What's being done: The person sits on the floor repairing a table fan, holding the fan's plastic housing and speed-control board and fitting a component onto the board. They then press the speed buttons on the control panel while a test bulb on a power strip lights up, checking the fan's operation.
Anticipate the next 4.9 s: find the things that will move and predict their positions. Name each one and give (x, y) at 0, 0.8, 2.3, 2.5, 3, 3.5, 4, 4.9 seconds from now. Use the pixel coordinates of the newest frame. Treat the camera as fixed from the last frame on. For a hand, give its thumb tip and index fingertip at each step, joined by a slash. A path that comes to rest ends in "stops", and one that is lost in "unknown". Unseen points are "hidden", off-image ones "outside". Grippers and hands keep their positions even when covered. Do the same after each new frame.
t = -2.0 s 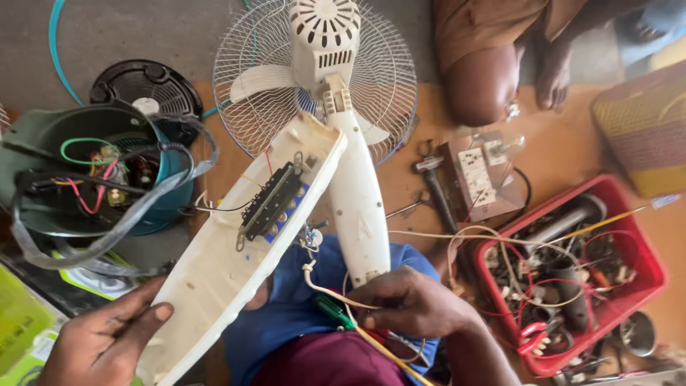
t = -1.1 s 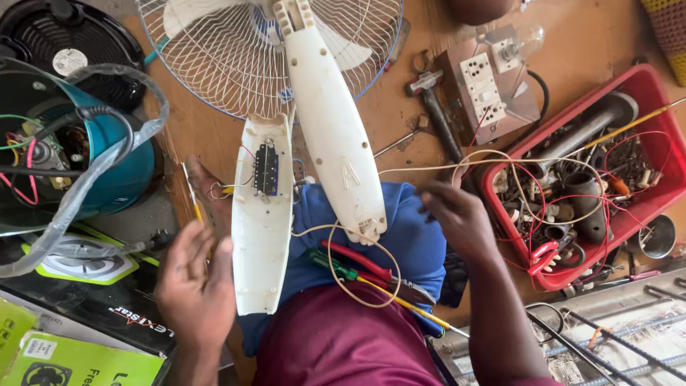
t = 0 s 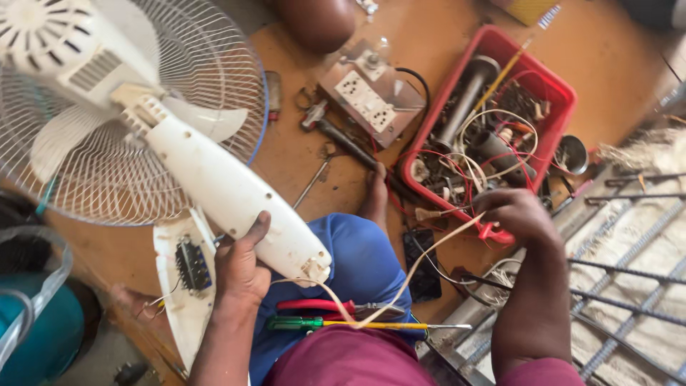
white fan housing cover with speed switch: (191, 287) (191, 287) (216, 318) (197, 308) (191, 302) (197, 312) (184, 301) (246, 252)
white power cord with plug: (461, 228) (433, 217) hidden (459, 213) (445, 224) (442, 230) (439, 225) (430, 219)
left hand: (266, 218)/(255, 201) (147, 322)/(164, 286) outside/(248, 337) outside/(229, 328) (137, 385)/(226, 322) outside/(225, 330) outside/(214, 323) (273, 281)/(280, 262)
right hand: (486, 219)/(477, 210) (448, 204)/(441, 207) unknown

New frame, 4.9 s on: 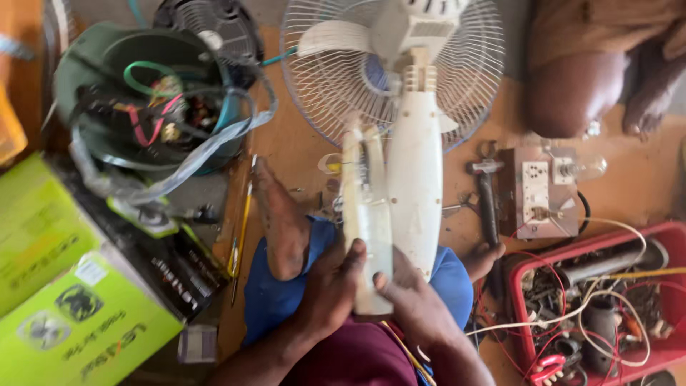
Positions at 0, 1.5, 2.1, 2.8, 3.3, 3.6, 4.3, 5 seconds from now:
white fan housing cover with speed switch: (367, 214) (493, 174) (490, 198) (421, 180) (416, 141) (424, 145) (450, 165) (444, 183)
left hand: (361, 251)/(369, 242) (323, 215)/(325, 201) (351, 102)/(386, 118) (313, 77)/(343, 117) (337, 121)/(338, 98) (357, 192)/(365, 100) (373, 215)/(386, 136) (372, 246)/(386, 163)
right hand: (381, 275)/(376, 248) (531, 302)/(496, 231) (522, 329)/(544, 230) (553, 199)/(537, 182) (632, 125)/(535, 118) (587, 107)/(533, 112) (643, 111)/(588, 127) (592, 118)/(576, 125)

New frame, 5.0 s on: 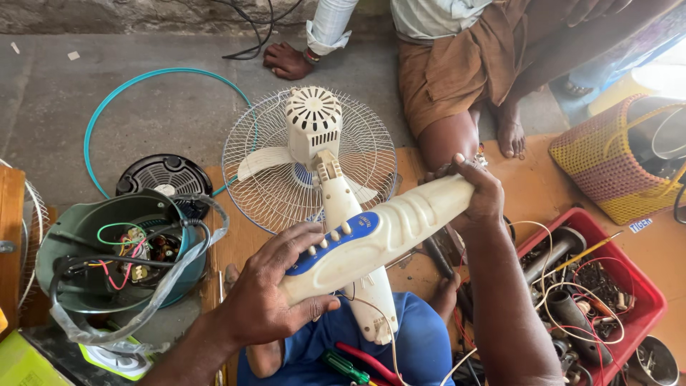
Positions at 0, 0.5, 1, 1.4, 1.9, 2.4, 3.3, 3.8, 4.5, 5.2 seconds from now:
white fan housing cover with speed switch: (377, 238) (372, 238) (400, 239) (405, 241) (399, 238) (331, 215) (250, 230) (310, 214) (390, 236) (394, 244)
left hand: (334, 309)/(321, 236) (331, 305)/(321, 244) (348, 328)/(331, 249) (347, 325)/(339, 256) (349, 327)/(329, 253) (279, 314)/(270, 258) (190, 336)/(218, 289) (269, 312)/(274, 272) (370, 338)/(322, 285) (366, 342)/(336, 296)
right hand: (460, 158)/(454, 166) (452, 163)/(449, 173) (483, 156)/(472, 160) (493, 161)/(483, 164) (504, 149)/(482, 157) (538, 196)/(531, 200) (442, 248)/(451, 237) (455, 182)/(433, 171) (443, 169)/(418, 151) (445, 179)/(423, 164)

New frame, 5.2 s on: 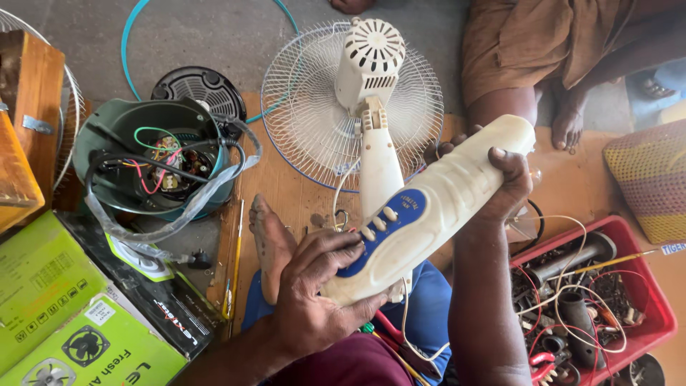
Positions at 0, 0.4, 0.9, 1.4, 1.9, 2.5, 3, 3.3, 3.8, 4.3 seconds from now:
white fan housing cover with speed switch: (429, 210) (409, 191) (307, 191) (240, 204) (246, 205) (265, 223) (273, 243) (289, 240) (318, 202) (320, 197)
white power cord with plug: (541, 306) (541, 306) (541, 306) (511, 311) (523, 309) (541, 282) stops
small oil bottle with red cap: (434, 153) (434, 153) (434, 153) (434, 153) (434, 153) (434, 153) (434, 153) (445, 157) (464, 163) (377, 165)
left hand: (381, 298)/(362, 248) (351, 277)/(335, 222) (233, 252)/(272, 227) (169, 265)/(219, 238) (189, 241)/(246, 238) (216, 264)/(259, 245) (227, 284)/(266, 271) (239, 293)/(277, 279) (276, 258)/(297, 238) (277, 234)/(307, 220)
right hand: (500, 154)/(477, 134) (480, 116)/(460, 118) (502, 222)/(499, 218) (491, 219)/(494, 223) (514, 215)/(512, 220) (444, 171)/(441, 176) (443, 170)/(455, 168) (447, 171)/(462, 170) (486, 160)/(470, 153) (381, 169)/(390, 149)

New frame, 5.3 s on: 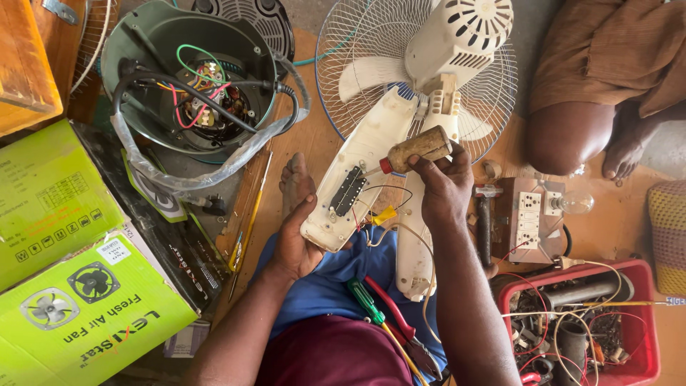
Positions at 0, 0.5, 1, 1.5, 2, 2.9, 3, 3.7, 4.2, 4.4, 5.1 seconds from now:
white fan housing cover with speed switch: (360, 169) (361, 164) (366, 159) (371, 156) (372, 156) (373, 155) (372, 155) (374, 156) (372, 157) (368, 165) (366, 171)
small oil bottle with red cap: (417, 150) (418, 153) (416, 150) (418, 148) (416, 152) (411, 156) (410, 157) (407, 158) (408, 157) (414, 157) (400, 162)
left hand: (309, 193)/(342, 187) (312, 192)/(343, 185) (328, 199)/(345, 191) (343, 212)/(348, 184) (349, 215)/(350, 181) (354, 219)/(351, 180) (354, 219)/(352, 180) (355, 220)/(353, 182) (350, 217)/(351, 183) (332, 200)/(350, 192) (318, 195)/(349, 192)
right hand: (417, 157)/(438, 138) (422, 157)/(438, 136) (418, 158)/(436, 137) (418, 160)/(442, 134) (417, 164)/(437, 135) (412, 170)/(430, 135) (411, 171)/(429, 135) (406, 172)/(423, 136) (413, 169)/(426, 136) (423, 167)/(433, 138) (404, 174)/(416, 142)

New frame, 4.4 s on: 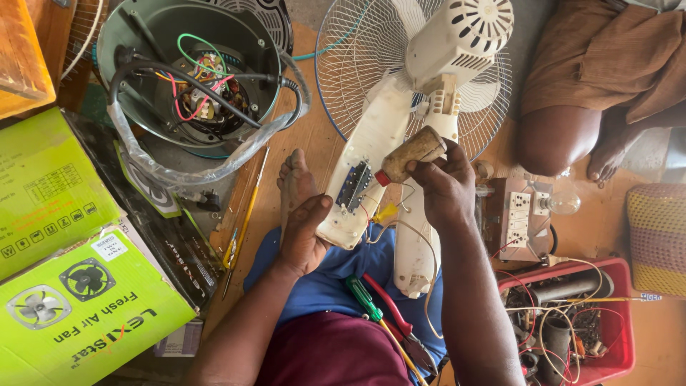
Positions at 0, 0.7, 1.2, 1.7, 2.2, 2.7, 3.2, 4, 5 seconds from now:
white fan housing cover with speed switch: (366, 163) (363, 169) (362, 168) (362, 168) (363, 167) (362, 168) (362, 169) (356, 162) (330, 163)
small oil bottle with red cap: (411, 155) (397, 160) (412, 153) (404, 154) (414, 148) (416, 147) (418, 145) (458, 154) (446, 202)
left hand: (330, 197)/(347, 190) (315, 192)/(345, 189) (313, 190)/(345, 187) (313, 189)/(345, 186) (314, 189)/(347, 186) (314, 189)/(347, 187) (314, 189)/(347, 186) (300, 184)/(339, 179) (277, 195)/(303, 184)
right hand: (419, 166)/(429, 137) (401, 172)/(413, 141) (418, 164)/(429, 138) (408, 164)/(422, 138) (419, 157)/(435, 135) (421, 155)/(435, 135) (419, 151)/(439, 131) (477, 158)/(464, 150) (463, 193)/(443, 186)

